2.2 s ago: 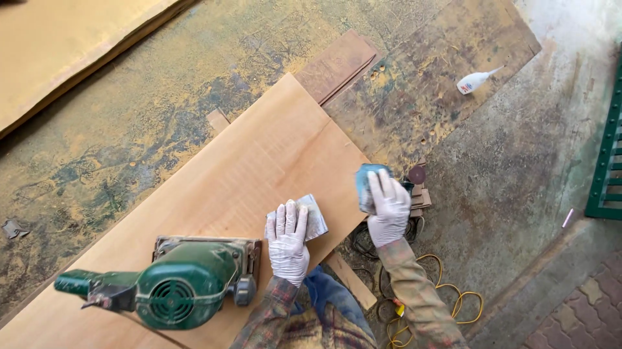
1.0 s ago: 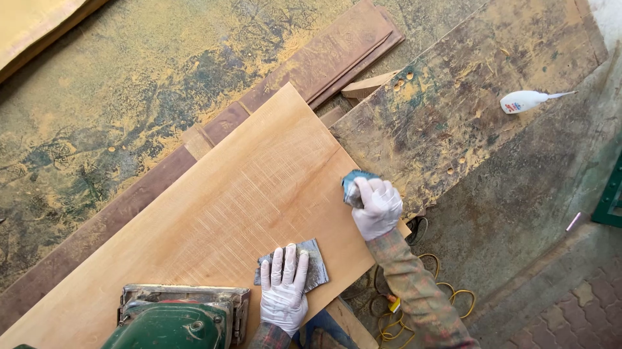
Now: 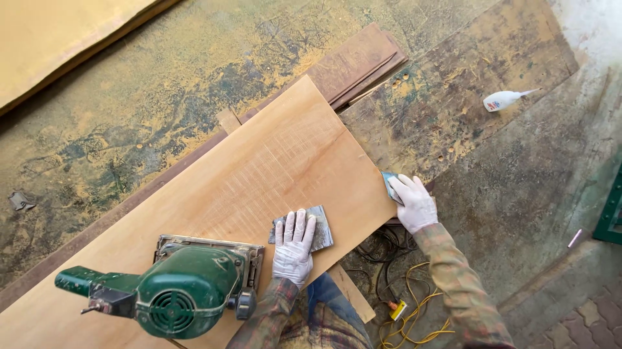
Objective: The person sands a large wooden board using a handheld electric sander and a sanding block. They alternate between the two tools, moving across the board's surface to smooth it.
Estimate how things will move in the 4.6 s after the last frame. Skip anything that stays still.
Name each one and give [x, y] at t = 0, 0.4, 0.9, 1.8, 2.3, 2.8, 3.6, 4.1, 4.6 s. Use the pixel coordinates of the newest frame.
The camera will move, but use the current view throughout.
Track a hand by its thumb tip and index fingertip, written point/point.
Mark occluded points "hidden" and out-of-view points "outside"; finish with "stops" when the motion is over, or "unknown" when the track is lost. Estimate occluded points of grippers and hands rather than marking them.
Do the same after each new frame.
green electric sander: [185, 291] [185, 291] [185, 291] [269, 302] [323, 283] [337, 283] [407, 204] [410, 194] [414, 182]
bunch of worn sandpaper sheets: [304, 229] [325, 306] outside outside [244, 234] [266, 244] [403, 125] [412, 115] [420, 100]
folded blue sandpaper piece: [393, 186] [375, 224] outside hidden hidden hidden hidden hidden hidden
left hand: [302, 247]/[310, 217] [313, 321]/[326, 293] outside outside/[68, 339] [232, 239]/[249, 224] [261, 249]/[269, 237] [396, 123]/[397, 123] [406, 113]/[407, 116] [413, 98]/[414, 101]
right hand: [396, 194]/[390, 176] [367, 237]/[371, 215] outside outside outside/[349, 331] [407, 321]/[382, 285] [426, 270]/[431, 253] [426, 255]/[432, 241] [428, 248]/[432, 231]

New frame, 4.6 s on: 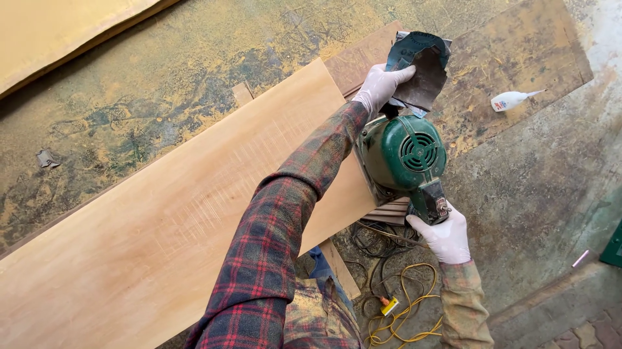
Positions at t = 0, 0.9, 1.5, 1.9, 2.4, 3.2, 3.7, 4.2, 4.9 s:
green electric sander: [406, 158] [419, 166] [402, 183] [384, 184] [374, 180] [374, 170] [345, 214] [387, 156] [386, 151]
bunch of worn sandpaper sheets: [420, 71] [439, 79] [393, 103] [321, 140] [311, 199] [301, 174] [293, 240] [321, 171] [313, 158]
left hand: [412, 67]/[414, 73] [432, 79]/[429, 83] [389, 105]/[388, 112] [315, 139]/[322, 139] [298, 198]/[304, 188] [289, 172]/[300, 172] [282, 240]/[287, 225] [309, 171]/[318, 165] [301, 158]/[309, 153]
right hand: [410, 219]/[416, 204] [418, 228]/[426, 217] [425, 240]/[429, 220] [438, 197]/[426, 173] [425, 148]/[405, 133] [417, 147]/[400, 135] [393, 182]/[379, 167] [421, 131]/[409, 116] [436, 130]/[414, 113]

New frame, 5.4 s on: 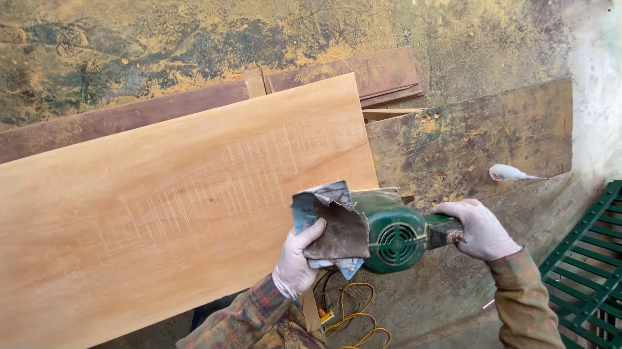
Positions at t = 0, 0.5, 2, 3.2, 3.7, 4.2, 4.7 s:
green electric sander: [391, 233] [388, 240] [402, 186] [406, 176] [386, 201] [386, 246] [399, 205]
bunch of worn sandpaper sheets: [330, 227] [328, 242] [336, 176] [341, 167] [321, 181] [326, 245] [338, 198]
left hand: [320, 224]/[326, 220] [316, 237]/[323, 230] [325, 174]/[334, 171] [328, 163]/[337, 166] [311, 180]/[321, 174] [315, 243]/[325, 241] [327, 198]/[336, 197]
right hand: [451, 234]/[437, 207] [446, 229]/[435, 209] [457, 176]/[447, 158] [459, 167]/[450, 152] [439, 202]/[436, 187] [443, 243]/[436, 227] [452, 198]/[444, 184]

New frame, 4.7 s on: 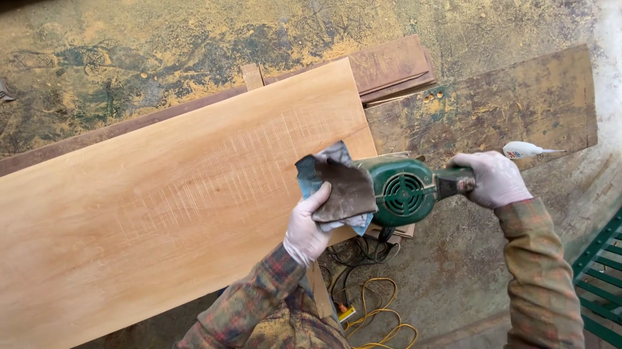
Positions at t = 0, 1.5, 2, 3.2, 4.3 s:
green electric sander: [401, 191] [365, 233] [326, 238] [420, 221] [346, 244]
bunch of worn sandpaper sheets: [336, 187] [305, 197] [290, 181] [448, 155] [323, 184]
left hand: [325, 188]/[334, 186] [295, 199]/[302, 197] [276, 176]/[281, 174] [445, 152]/[443, 157] [315, 181]/[321, 177]
right hand: [458, 182]/[449, 168] [416, 258]/[415, 241] [359, 285]/[368, 269] [395, 281]/[408, 274] [365, 295]/[377, 278]

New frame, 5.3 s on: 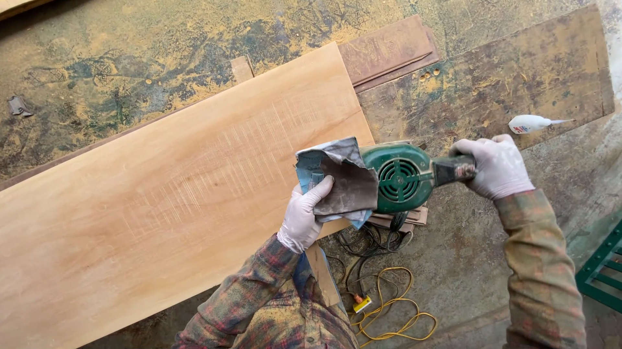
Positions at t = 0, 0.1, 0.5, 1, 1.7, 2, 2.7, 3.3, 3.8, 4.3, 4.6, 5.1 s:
green electric sander: [400, 177] [401, 165] [387, 154] [378, 220] [257, 236] [233, 245] [388, 208] [472, 305] outside outside [231, 285] [279, 219]
bunch of worn sandpaper sheets: [337, 180] [339, 174] [322, 159] [321, 185] [214, 184] [182, 193] [362, 153] [475, 243] outside [141, 315] [188, 230] [267, 145]
left hand: [327, 181]/[332, 175] [329, 174]/[334, 167] [313, 163]/[316, 156] [304, 186]/[312, 180] [200, 188]/[212, 181] [174, 196]/[186, 190] [355, 154]/[360, 149] [470, 240]/[467, 235] outside [131, 319]/[147, 309] [177, 230]/[190, 226] [259, 143]/[264, 142]
right hand: [453, 167]/[453, 157] [459, 150]/[456, 139] [445, 143]/[445, 130] [415, 247]/[429, 231] [295, 281]/[315, 266] [285, 286]/[296, 269] [413, 253]/[430, 244] [470, 347]/[484, 328] outside outside [271, 339]/[288, 318] [292, 282]/[313, 269]

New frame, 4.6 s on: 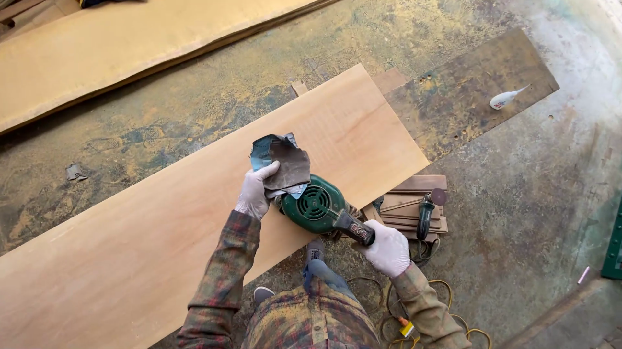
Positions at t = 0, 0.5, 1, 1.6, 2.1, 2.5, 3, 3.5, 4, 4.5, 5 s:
green electric sander: [315, 206] [345, 151] [341, 106] [279, 127] [188, 171] [123, 204] [130, 224] [231, 177] [282, 134] [289, 138] [294, 154]
bunch of worn sandpaper sheets: [281, 165] [329, 107] [330, 61] [250, 87] [148, 141] [75, 177] [74, 214] [186, 163] [257, 90] [267, 91] [277, 124]
left hand: [274, 163]/[281, 164] [325, 104]/[326, 107] [327, 61]/[327, 65] [248, 90]/[251, 93] [144, 144]/[149, 145] [69, 180]/[72, 184] [72, 217]/[76, 215] [185, 166]/[188, 164] [256, 94]/[256, 97] [266, 94]/[266, 95] [274, 132]/[274, 115]
right hand: [352, 248]/[361, 230] [360, 201]/[372, 193] [355, 157]/[369, 151] [318, 165]/[330, 154] [246, 196]/[256, 179] [190, 225]/[198, 205] [203, 215]/[208, 205] [290, 183]/[296, 169] [315, 180]/[328, 145] [312, 186]/[325, 161] [321, 207]/[339, 164]

